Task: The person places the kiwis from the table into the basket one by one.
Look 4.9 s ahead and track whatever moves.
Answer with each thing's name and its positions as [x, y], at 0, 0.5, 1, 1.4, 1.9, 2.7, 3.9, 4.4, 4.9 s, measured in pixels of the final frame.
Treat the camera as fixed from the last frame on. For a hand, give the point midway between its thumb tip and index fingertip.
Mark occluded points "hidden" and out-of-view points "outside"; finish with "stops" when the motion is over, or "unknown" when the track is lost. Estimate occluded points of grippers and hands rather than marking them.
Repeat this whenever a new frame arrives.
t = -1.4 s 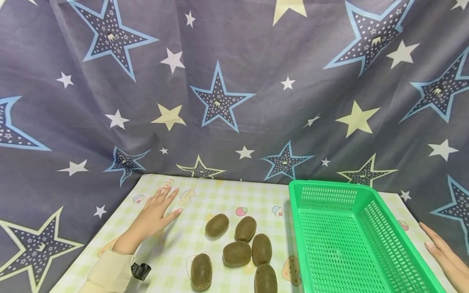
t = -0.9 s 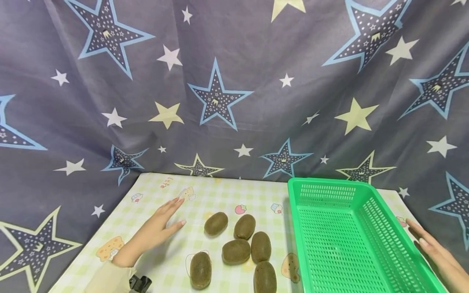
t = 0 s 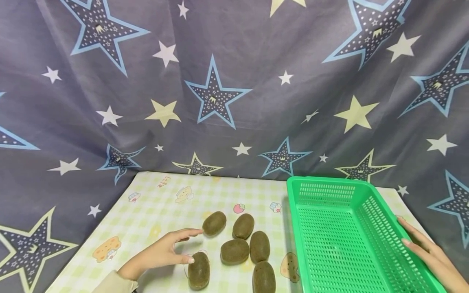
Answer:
brown kiwi: [199, 270] [199, 270] [199, 271] [198, 271] [198, 273] [204, 268] [224, 251] [235, 243] [247, 233]
left hand: [193, 242] [197, 255] [199, 262] [197, 265] [196, 268] [203, 263] [222, 247] [234, 237] [247, 229]

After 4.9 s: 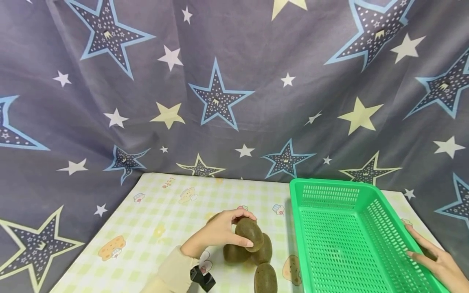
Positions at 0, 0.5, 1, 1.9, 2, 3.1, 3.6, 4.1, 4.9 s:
brown kiwi: [249, 234] [263, 226] [282, 220] [309, 224] [310, 224] [358, 289] stops
left hand: [249, 230] [263, 221] [280, 215] [308, 219] [309, 220] [311, 215] [297, 210] [270, 207] [227, 210]

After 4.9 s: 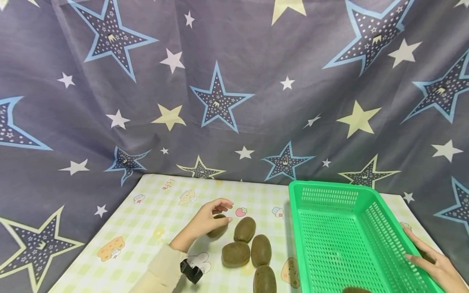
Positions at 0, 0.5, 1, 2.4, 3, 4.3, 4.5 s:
brown kiwi: [218, 226] [216, 226] [215, 225] [218, 223] [226, 218] [259, 217] [266, 217]
left hand: [227, 211] [216, 216] [212, 220] [216, 219] [224, 214] [260, 212] [265, 212]

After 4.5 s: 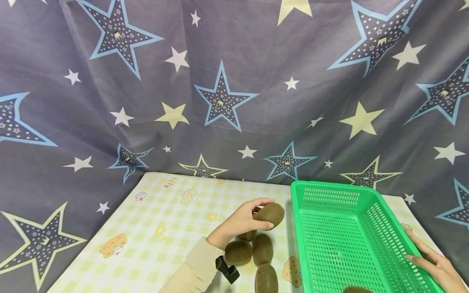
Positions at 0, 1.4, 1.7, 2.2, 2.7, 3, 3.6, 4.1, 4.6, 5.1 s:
brown kiwi: [270, 216] [307, 224] [310, 226] [315, 225] [342, 273] stops
left hand: [268, 211] [303, 221] [307, 221] [312, 221] [299, 217] [278, 214] [253, 214] [246, 219] stops

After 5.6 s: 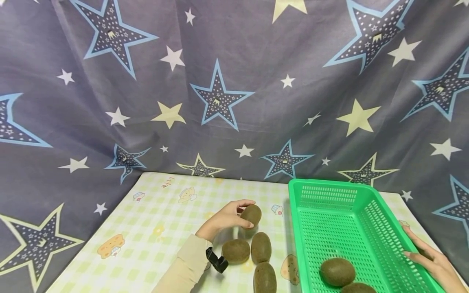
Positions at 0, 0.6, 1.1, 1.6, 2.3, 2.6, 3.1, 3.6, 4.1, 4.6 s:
brown kiwi: [251, 216] [266, 212] [279, 210] [294, 213] [303, 216] [309, 222] [339, 221] stops
left hand: [249, 213] [265, 208] [277, 206] [292, 208] [301, 211] [301, 210] [277, 212] [255, 223] [241, 234] [234, 242]

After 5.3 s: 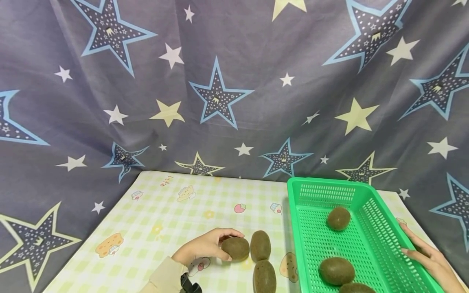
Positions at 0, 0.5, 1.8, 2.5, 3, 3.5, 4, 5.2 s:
brown kiwi: [235, 248] [237, 242] [263, 224] [288, 220] [299, 221] [310, 225] [325, 246] [325, 246]
left hand: [232, 246] [234, 239] [260, 220] [284, 217] [296, 217] [306, 219] [297, 216] [262, 233]

